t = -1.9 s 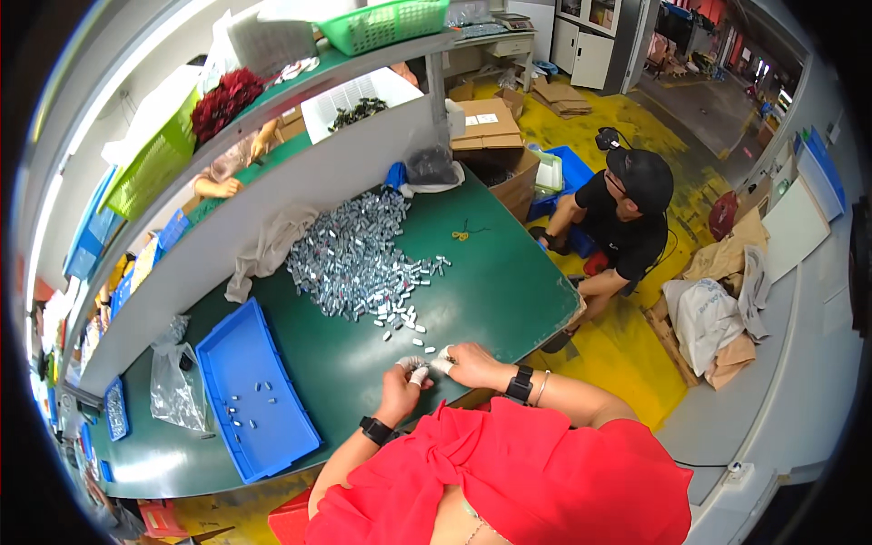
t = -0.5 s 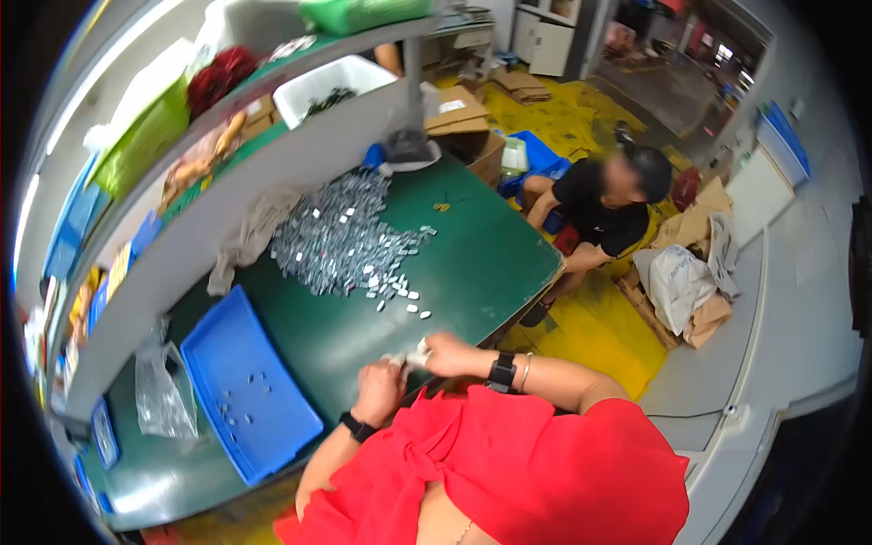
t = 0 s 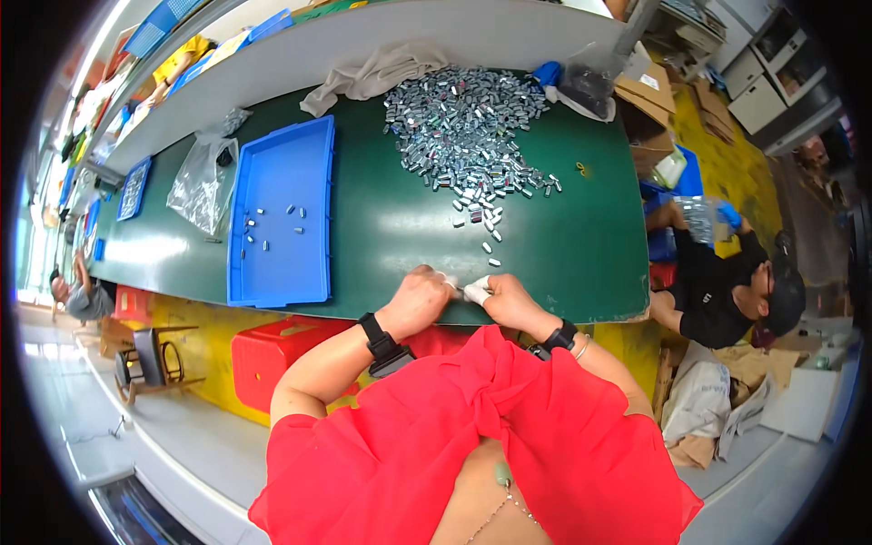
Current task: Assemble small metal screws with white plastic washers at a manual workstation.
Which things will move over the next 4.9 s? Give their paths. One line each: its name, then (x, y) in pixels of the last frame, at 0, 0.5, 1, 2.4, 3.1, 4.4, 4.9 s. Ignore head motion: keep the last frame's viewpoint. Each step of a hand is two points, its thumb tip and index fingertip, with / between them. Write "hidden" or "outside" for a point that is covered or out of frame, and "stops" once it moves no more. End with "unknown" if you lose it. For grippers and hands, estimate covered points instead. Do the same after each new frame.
thin metal tweezers: (466, 289) (513, 272) (513, 286) (481, 292) hidden (523, 276) (528, 268)
small silver metal part: hidden hidden (460, 201) (468, 288) (482, 274) hidden hidden
left hand: (436, 287)/(440, 282) (448, 230)/(445, 218) (455, 217)/(457, 208) (466, 294)/(471, 283) (470, 270)/(487, 269) (485, 258)/(489, 247) (488, 264)/(487, 265)
right hand: (472, 289)/(473, 297) (507, 273)/(508, 271) (506, 286)/(510, 285) (481, 296)/(487, 300) (489, 281)/(480, 287) (519, 278)/(520, 277) (526, 272)/(526, 271)

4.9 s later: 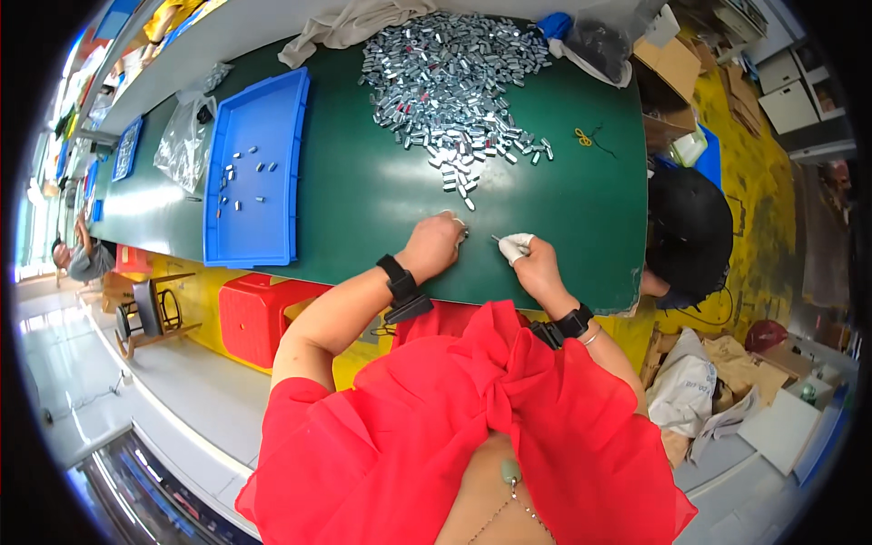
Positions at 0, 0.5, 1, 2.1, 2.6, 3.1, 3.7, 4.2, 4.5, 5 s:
thin metal tweezers: (505, 243) (453, 237) hidden hidden hidden hidden hidden (481, 214) (489, 219) (477, 236)
small silver metal part: (465, 233) (430, 232) (370, 235) (428, 246) (369, 238) (362, 232) (372, 229) hidden hidden hidden
left hand: (461, 234)/(461, 235) (437, 230)/(447, 228) (392, 228)/(406, 229) (430, 239)/(449, 235) (361, 240)/(378, 234) (353, 238)/(368, 239) (390, 228)/(410, 221) (309, 195)/(312, 191) (396, 182)/(392, 163) (450, 196)/(450, 191)
right hand: (502, 247)/(503, 246) (451, 237)/(454, 237) (408, 231)/(407, 254) (474, 239)/(475, 241) (418, 234)/(417, 231) (408, 231)/(412, 232) (419, 226)/(414, 249) (473, 215)/(472, 216) (488, 220)/(486, 220) (476, 238)/(482, 237)

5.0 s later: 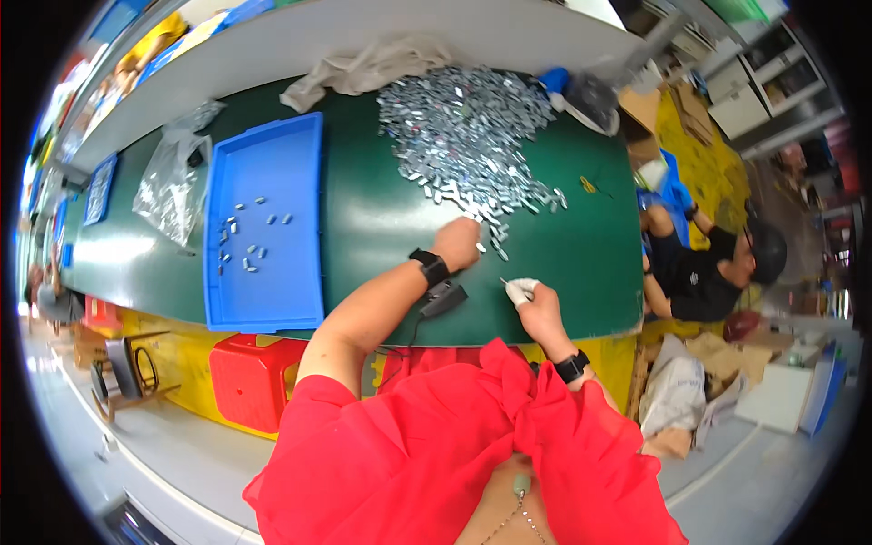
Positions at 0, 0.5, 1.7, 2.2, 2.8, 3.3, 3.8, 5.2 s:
thin metal tweezers: (510, 285) (511, 276) (489, 315) (470, 311) (470, 310) (523, 290) (526, 296) (519, 298)
small silver metal part: (480, 247) (496, 276) (479, 317) (460, 312) hidden hidden hidden hidden
small silver metal part: hidden hidden hidden hidden hidden hidden (466, 232) (516, 299)
left hand: (474, 247)/(473, 243) (486, 276)/(489, 268) (466, 324)/(464, 320) (459, 319)/(454, 315) (389, 246)/(385, 225) (459, 226)/(461, 217) (469, 232)/(460, 232) (508, 303)/(512, 295)
right hand: (511, 287)/(513, 285) (513, 272)/(513, 270) (491, 312)/(495, 309) (472, 309)/(476, 311) (474, 310)/(478, 308) (523, 292)/(522, 292) (527, 295)/(527, 296) (522, 292)/(524, 305)

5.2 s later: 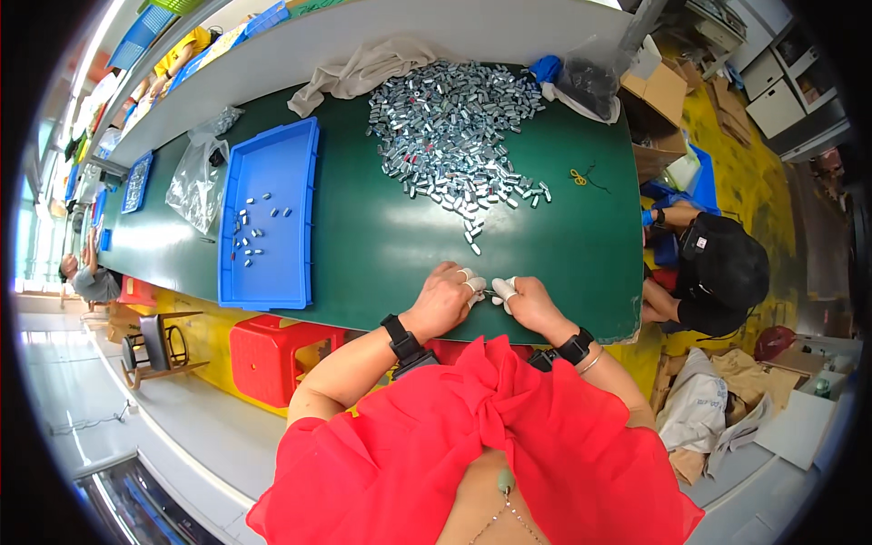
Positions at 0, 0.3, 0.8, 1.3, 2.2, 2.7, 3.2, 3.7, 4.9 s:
thin metal tweezers: (493, 292) (471, 296) (426, 306) (421, 296) (526, 304) (495, 317) (509, 299) (492, 282) (471, 294)
small silver metal part: (484, 292) (462, 295) (414, 304) hidden hidden hidden hidden hidden hidden
small silver metal part: (476, 249) (476, 249) (476, 249) (476, 249) (476, 249) (476, 249) (473, 248) (474, 280) (455, 297)
left hand: (476, 295)/(480, 287) (457, 299)/(459, 291) (410, 311)/(412, 302) (340, 287)/(338, 274) (446, 247)/(444, 237) (467, 243)/(456, 235) (474, 252)/(473, 244) (468, 288)/(471, 275) (451, 299)/(452, 292)
right hand: (495, 285)/(500, 299) (471, 295)/(478, 301) (420, 308)/(433, 314) (409, 305)/(419, 302) (523, 307)/(525, 305) (493, 319)/(496, 318) (507, 303)/(509, 302) (491, 285)/(497, 283) (472, 294)/(477, 299)

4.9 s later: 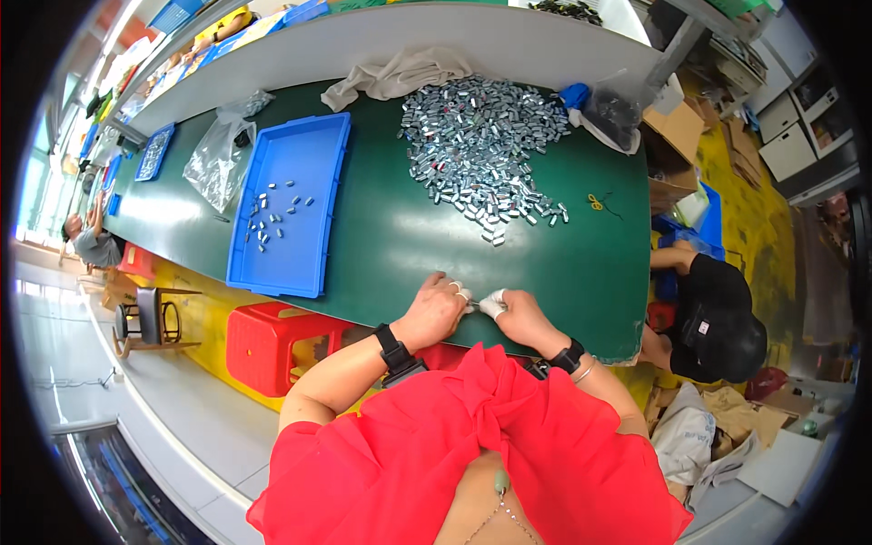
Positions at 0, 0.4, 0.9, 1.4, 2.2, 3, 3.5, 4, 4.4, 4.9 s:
thin metal tweezers: (484, 304) (450, 302) (465, 300) (514, 312) (483, 300) (488, 314) (501, 291) (458, 291) (462, 285) (467, 278)
small silver metal part: (471, 302) (428, 297) hidden hidden hidden hidden hidden hidden hidden hidden
small silver metal part: hidden hidden hidden (500, 244) (471, 297) (478, 308) (491, 281) (449, 278) (438, 282) (483, 284)
left hand: (464, 307)/(465, 299) (431, 302)/(433, 295) (323, 237)/(319, 216) (497, 252)/(497, 239) (468, 299)/(467, 292) (472, 313)/(475, 306) (477, 280)/(486, 275) (434, 270)/(447, 269) (431, 275)/(446, 278) (477, 281)/(488, 283)
right hand: (485, 303)/(488, 309) (445, 298)/(451, 307) (456, 299)/(462, 303) (510, 313)/(514, 313) (483, 302)/(491, 304) (490, 317)/(493, 323) (497, 293)/(498, 290) (449, 284)/(455, 285) (445, 281)/(437, 300) (489, 286)/(483, 302)

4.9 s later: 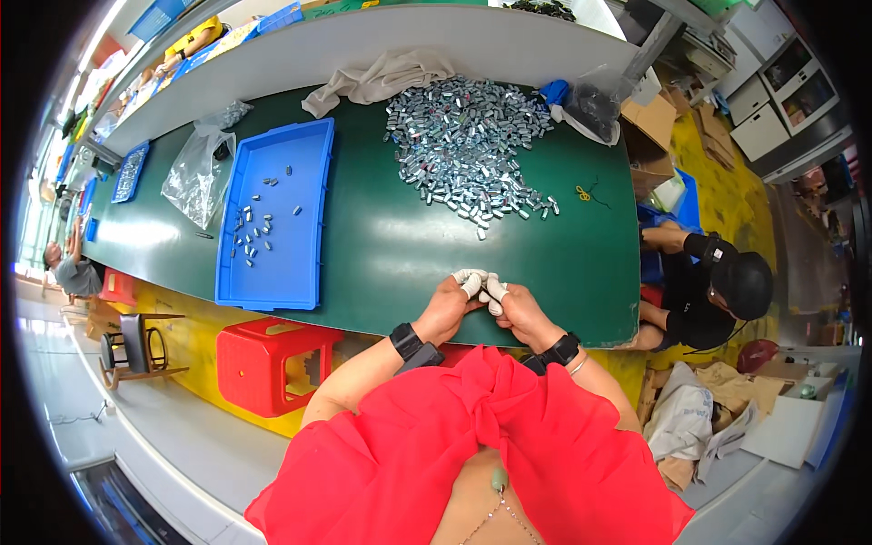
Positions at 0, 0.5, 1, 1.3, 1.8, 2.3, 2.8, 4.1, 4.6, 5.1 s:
thin metal tweezers: (468, 273) (473, 265) (500, 289) (509, 300) (501, 296) (472, 300) (454, 312) (426, 288) (476, 283) (522, 278)
small silver metal part: (484, 279) (447, 255) hidden hidden hidden hidden hidden hidden hidden hidden
small silver metal part: hidden hidden hidden hidden (434, 265) (458, 297) (442, 308) (411, 285) (408, 292) hidden
left hand: (477, 276)/(488, 277) (439, 246)/(450, 250) (400, 192)/(398, 175) (444, 203)/(442, 192) (437, 275)/(429, 268) (456, 306)/(460, 295) (437, 313)/(441, 303) (410, 296)/(417, 285) (403, 297)/(409, 286) (354, 222)/(347, 192)
right hand: (490, 281)/(484, 296) (472, 267)/(475, 264) (497, 292)/(502, 291) (504, 303)/(509, 302) (497, 299)/(500, 297) (470, 302)/(478, 303) (450, 304)/(459, 314) (421, 293)/(428, 306) (413, 290)/(414, 304) (521, 279)/(522, 280)

